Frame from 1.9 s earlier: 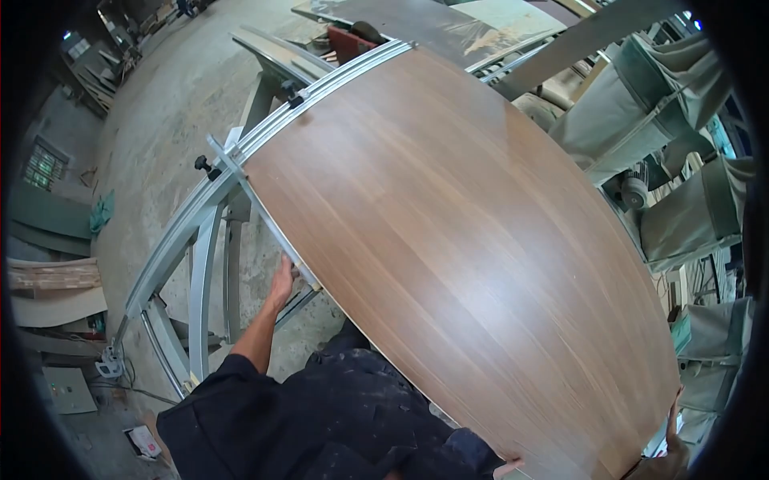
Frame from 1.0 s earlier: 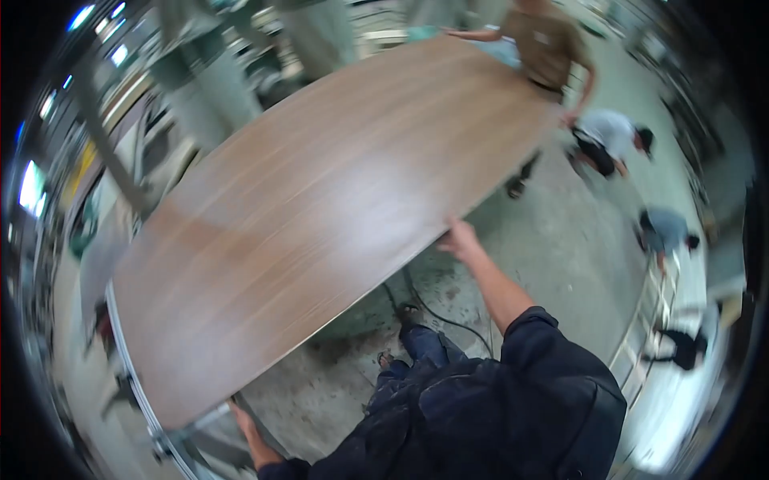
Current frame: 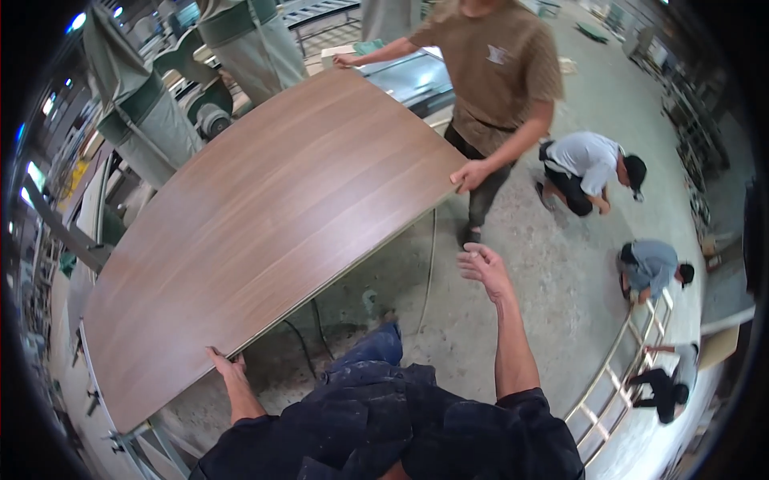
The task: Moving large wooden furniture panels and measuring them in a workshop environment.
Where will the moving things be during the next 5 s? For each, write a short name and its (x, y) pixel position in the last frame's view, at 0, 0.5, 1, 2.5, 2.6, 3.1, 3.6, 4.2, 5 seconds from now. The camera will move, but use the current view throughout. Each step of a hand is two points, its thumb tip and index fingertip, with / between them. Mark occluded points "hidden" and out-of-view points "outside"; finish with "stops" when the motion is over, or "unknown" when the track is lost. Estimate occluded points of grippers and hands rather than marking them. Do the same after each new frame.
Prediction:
large wood-grain panel: (252, 228) (263, 202) (296, 160) (305, 80) (303, 75) (281, 83) (261, 100) (247, 110) (240, 145)
left hand: (204, 347)/(212, 343) (227, 342)/(236, 337) (287, 293)/(294, 293) unknown
right hand: (471, 253)/(465, 248) (432, 135)/(427, 137) (401, 113)/(396, 117) (336, 85)/(330, 88) (337, 83)/(331, 86) (343, 77)/(338, 81) (342, 78)/(341, 82) stops

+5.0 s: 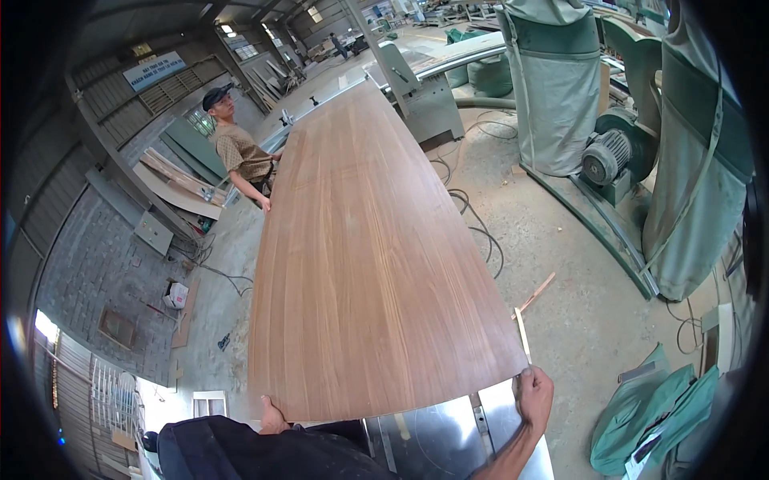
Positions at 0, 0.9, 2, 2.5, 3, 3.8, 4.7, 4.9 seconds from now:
large wood-grain panel: (358, 222) (352, 227) (315, 238) (314, 236) (337, 220) (320, 165) (328, 140) (331, 139)
left hand: (262, 395)/(274, 405) (263, 396)/(273, 407) (268, 410)/(273, 413) (287, 411)/(295, 410) (250, 355)/(257, 351) (251, 228)/(256, 228) (303, 138)/(304, 143) (305, 137)/(305, 141)
right hand: (526, 374)/(522, 379) (525, 372)/(523, 381) (556, 344)/(550, 363) (542, 337)/(558, 341) (415, 358)/(441, 350) (324, 209)/(338, 195) (359, 193)/(363, 184) (360, 179)/(370, 176)

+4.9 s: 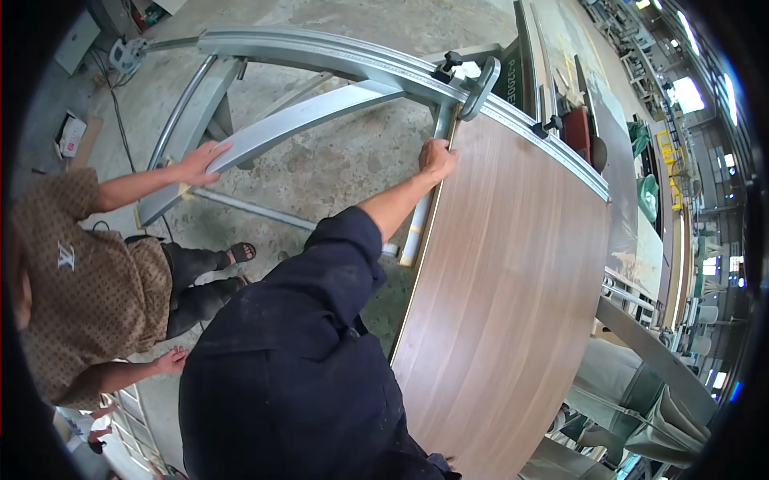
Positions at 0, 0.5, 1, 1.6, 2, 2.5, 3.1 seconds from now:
large wood-grain panel: (505, 330) (487, 330) (504, 293) (501, 285) (503, 291) (480, 320) (502, 317)
left hand: (458, 153)/(447, 155) (426, 116)/(423, 109) (414, 114)/(413, 111) (418, 122)/(409, 104) (423, 134)/(410, 113) (426, 135)/(412, 114) (381, 208)/(375, 200)
right hand: (463, 453)/(472, 462) (480, 392)/(495, 403) stops

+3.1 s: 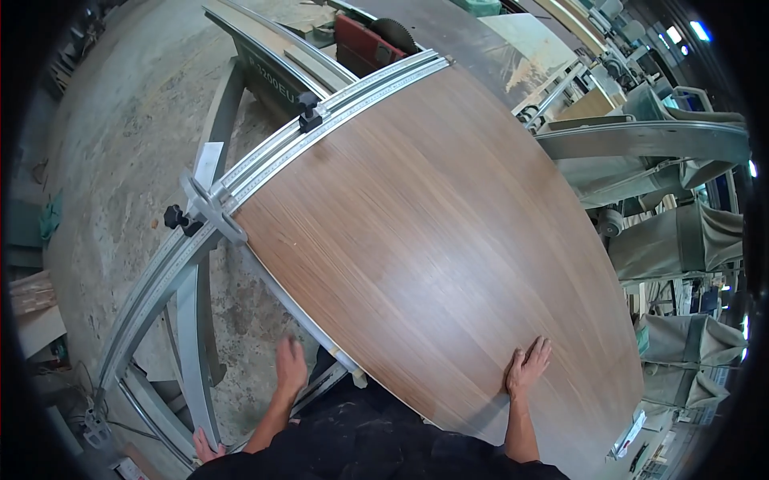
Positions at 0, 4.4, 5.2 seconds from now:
large wood-grain panel: (475, 270) hidden (535, 310)
right hand: (519, 351)/(542, 338) (424, 237)/(433, 224) (434, 445)/(430, 446)

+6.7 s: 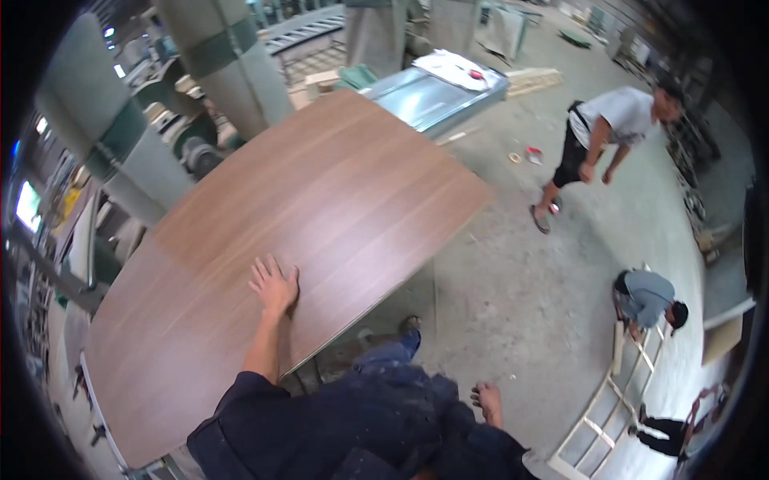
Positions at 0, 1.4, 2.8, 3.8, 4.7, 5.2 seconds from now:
large wood-grain panel: (282, 252) (333, 171) (300, 167) (289, 181) (287, 182) (267, 245)
left hand: (297, 270)/(271, 255) (444, 240)/(441, 245) (497, 250)/(483, 250) (492, 258)/(482, 270) (498, 244)/(491, 252) (484, 247)/(490, 257)
right hand: (478, 386)/(474, 388) (502, 157)/(500, 162) (350, 106)/(357, 105) (364, 112)/(350, 112) (359, 123)/(342, 119) unknown

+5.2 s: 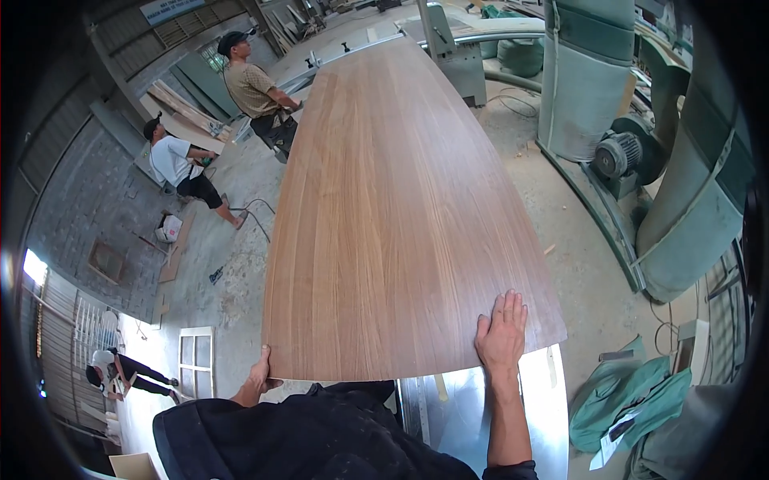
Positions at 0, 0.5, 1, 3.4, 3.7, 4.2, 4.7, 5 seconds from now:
large wood-grain panel: (390, 186) (393, 179) (392, 174) (385, 145) (386, 144) (387, 143) (384, 130) (384, 130)
left hand: (267, 346)/(278, 360) (267, 338)/(279, 354) (266, 326)/(277, 344) (283, 281)/(287, 304) (283, 275)/(287, 299) (288, 267)/(287, 288) (290, 263)/(288, 283) (291, 258)/(290, 279)

